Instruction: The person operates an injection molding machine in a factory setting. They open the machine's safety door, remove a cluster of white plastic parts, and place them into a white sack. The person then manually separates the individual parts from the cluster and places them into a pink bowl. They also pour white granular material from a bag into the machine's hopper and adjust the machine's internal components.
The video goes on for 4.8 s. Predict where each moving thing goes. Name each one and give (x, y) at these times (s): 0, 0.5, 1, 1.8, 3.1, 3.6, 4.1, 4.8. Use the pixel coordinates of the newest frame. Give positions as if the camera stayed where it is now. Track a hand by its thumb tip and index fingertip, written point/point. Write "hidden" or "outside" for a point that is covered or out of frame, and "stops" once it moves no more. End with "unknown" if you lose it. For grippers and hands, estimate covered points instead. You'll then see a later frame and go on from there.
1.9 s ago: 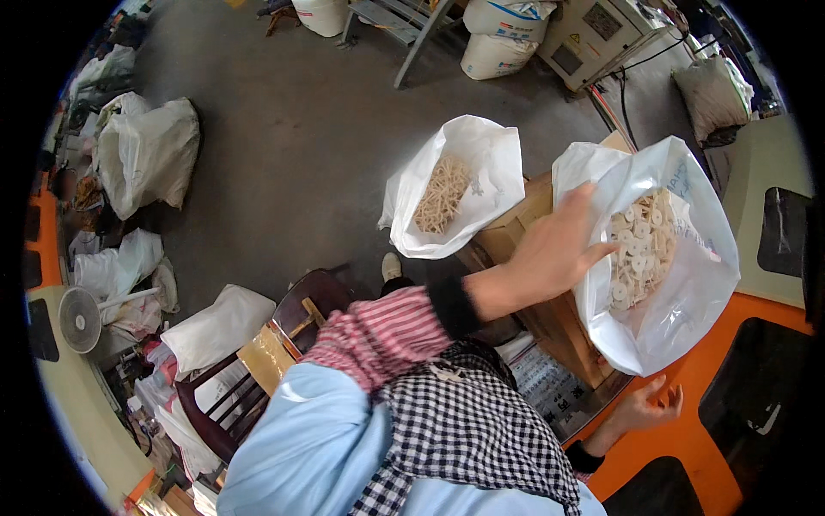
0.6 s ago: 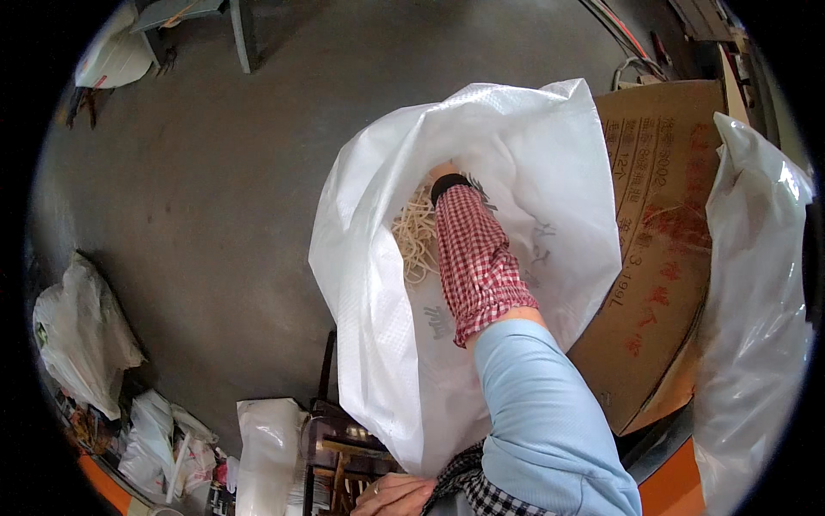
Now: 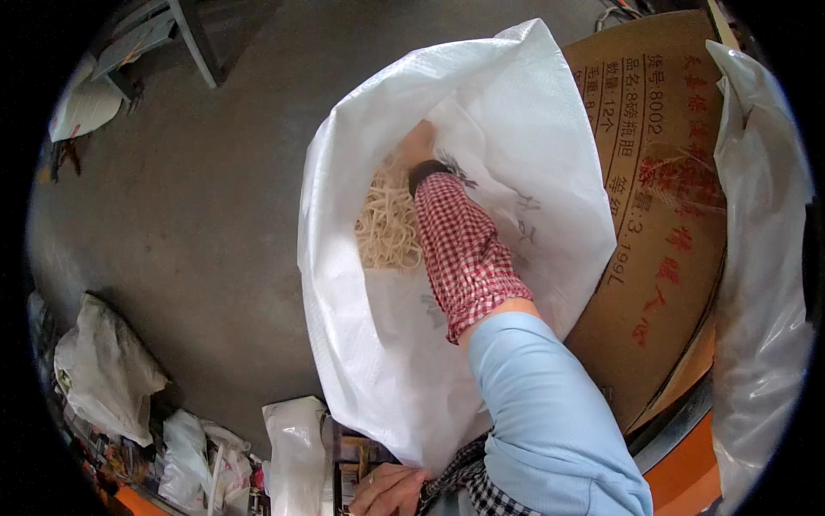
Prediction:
left hand: (418, 480)/(420, 473) (411, 450)/(409, 431) (325, 384)/(302, 358) (618, 467)/(621, 456) (522, 436)/(519, 427) (473, 398)/(471, 393) (483, 383)/(481, 378) (669, 479)/(659, 472)
right hand: (404, 112)/(397, 112) (387, 115)/(386, 118) (382, 140)/(382, 134) outside (610, 429)/(619, 420) (533, 338)/(534, 337) (541, 329)/(541, 329) (648, 453)/(639, 455)

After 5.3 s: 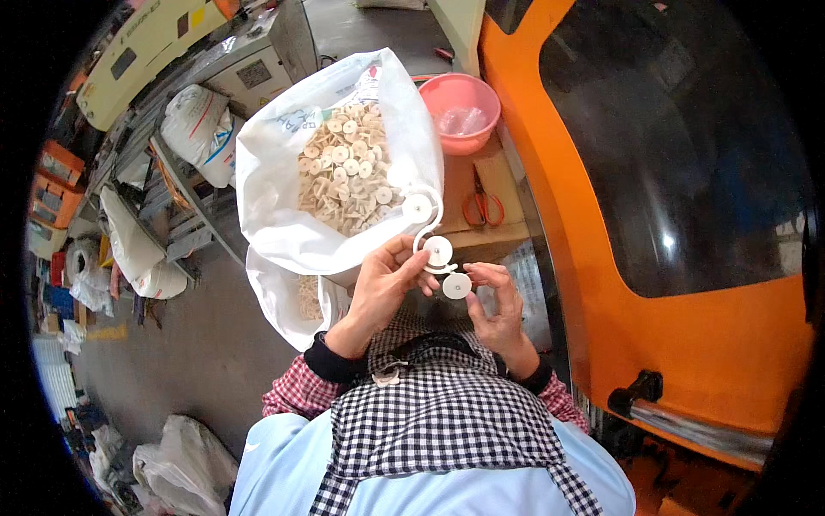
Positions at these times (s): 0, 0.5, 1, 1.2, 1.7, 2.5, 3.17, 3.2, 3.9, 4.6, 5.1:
orange sliding safety door: (657, 206) (657, 206) (657, 206) (657, 206) (657, 206) (657, 206) (657, 206) (657, 206) (657, 206) (701, 195) (696, 137)
white plastic runner with discs: (432, 248) (416, 264) (412, 229) (406, 223) (403, 231) (397, 240) (366, 205) (366, 205) (327, 182) hidden hidden
left hand: (424, 253)/(433, 249) (420, 276)/(432, 278) (392, 231)/(403, 224) (397, 225)/(401, 225) (393, 225)/(396, 219) (392, 229)/(390, 201) (341, 189)/(363, 195) (340, 188)/(362, 194) (319, 165)/(330, 176) (457, 294)/(465, 301) (595, 294)/(614, 263)
right hand: (473, 289)/(479, 265) (467, 194)/(441, 169) (411, 218)/(406, 184) (405, 230)/(403, 186) (411, 228)/(404, 191) (401, 212)/(397, 199) (395, 252)/(393, 226) (392, 258)/(388, 231) (390, 236)/(397, 197) (631, 408)/(652, 394) (639, 375)/(647, 371)

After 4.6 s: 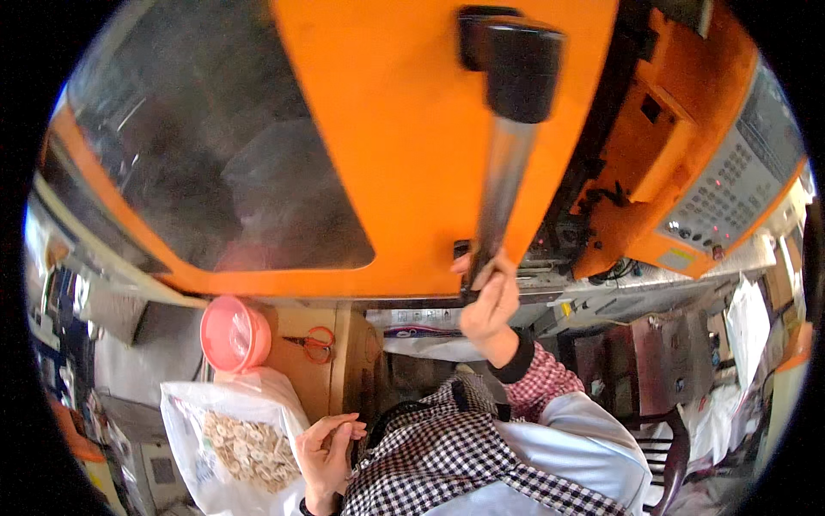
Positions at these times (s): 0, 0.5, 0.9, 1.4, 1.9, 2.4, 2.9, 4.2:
orange sliding safety door: (309, 161) (277, 142) (241, 191) (198, 92) stops
left hand: (347, 423)/(356, 417) (366, 309)/(344, 282) (321, 298)/(302, 292) (452, 234)/(466, 238) (462, 207)/(469, 208) (429, 203)/(435, 197) (421, 209)/(430, 203) (406, 192)/(423, 199)
right hand: (497, 276)/(487, 250) (490, 236)/(487, 228) (482, 243)/(475, 241) (481, 235)/(476, 229) (476, 208)/(469, 199) (421, 96)/(418, 94) (393, 77)/(394, 78) (422, 193)/(420, 190)

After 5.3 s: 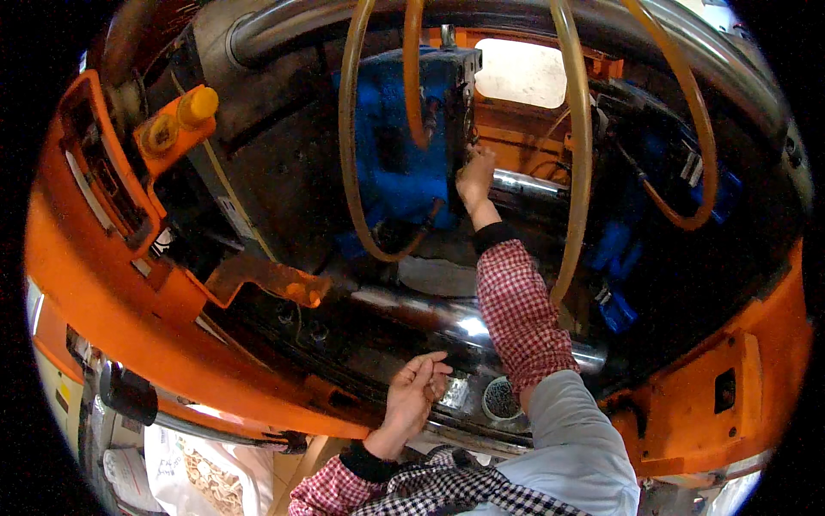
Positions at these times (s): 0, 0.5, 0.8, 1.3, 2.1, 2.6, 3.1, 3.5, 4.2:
left hand: (427, 355)/(441, 353) (423, 348)/(440, 366) (426, 350)/(445, 358) (436, 390)/(448, 382) (431, 391)/(441, 380) (420, 372)/(437, 377) (486, 380)/(503, 402) (509, 385)/(505, 380) (437, 393)/(445, 389)
right hand: (469, 160)/(471, 147) (438, 367)/(438, 355) (449, 338)/(449, 331) (475, 127)/(477, 126) (473, 128)/(476, 124) (431, 229)/(431, 221) (498, 401)/(497, 391) (530, 391)/(533, 385) (490, 201)/(492, 199)

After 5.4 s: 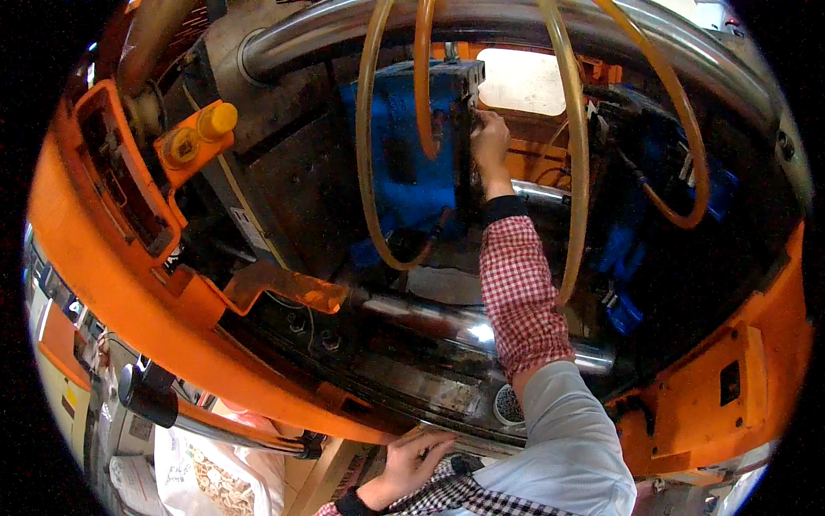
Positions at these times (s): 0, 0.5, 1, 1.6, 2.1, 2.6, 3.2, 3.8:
orange sliding safety door: (168, 335) (168, 335) (184, 239) (192, 208) (145, 245) (150, 247) (247, 218) (388, 435)
left hand: (447, 444)/(451, 433) (268, 475)/(234, 462) (288, 450)/(253, 433) (304, 401)/(304, 409) (289, 411)/(291, 419) (287, 416)/(287, 424) (371, 459)/(376, 461) outside/(657, 501)
right hand: (478, 126)/(475, 114) (471, 131)/(476, 118) (475, 246)/(470, 242) (504, 146)/(501, 127) (474, 140)/(473, 111) (467, 150)/(465, 133) (457, 467)/(465, 468) (484, 488)/(482, 486)

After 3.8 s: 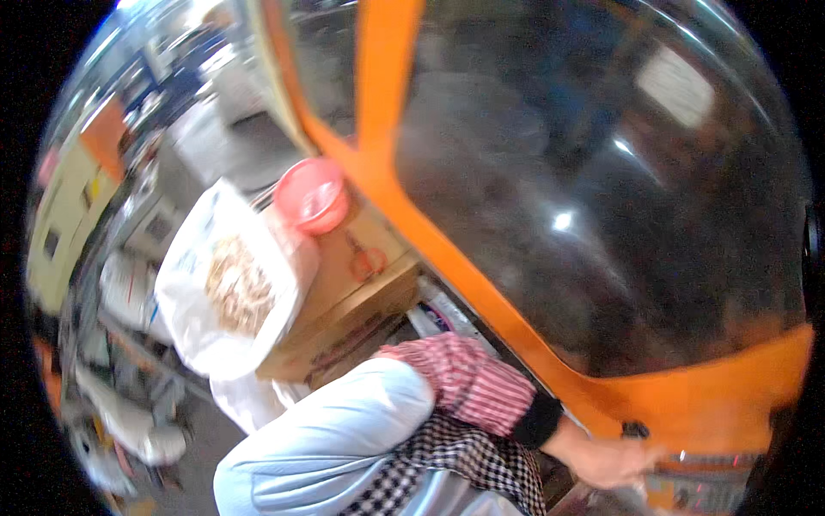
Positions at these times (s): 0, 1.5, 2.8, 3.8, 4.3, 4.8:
orange sliding safety door: (554, 219) (219, 179) stops
white plastic runner with discs: hidden (230, 296) (207, 287) (222, 286) (219, 291) (215, 287)
white plastic disc with stem: hidden hidden (218, 292) (247, 292) (240, 293) (247, 294)
left hand: (631, 487)/(647, 466) (219, 296)/(221, 301) (211, 299)/(219, 300) (216, 298)/(221, 294) (213, 300)/(219, 296) (219, 307)/(226, 299)
right hand: (489, 390)/(488, 388) (256, 277)/(233, 260) (224, 289)/(221, 268) (246, 300)/(244, 295) (244, 297)/(240, 288) (217, 277)/(204, 274)

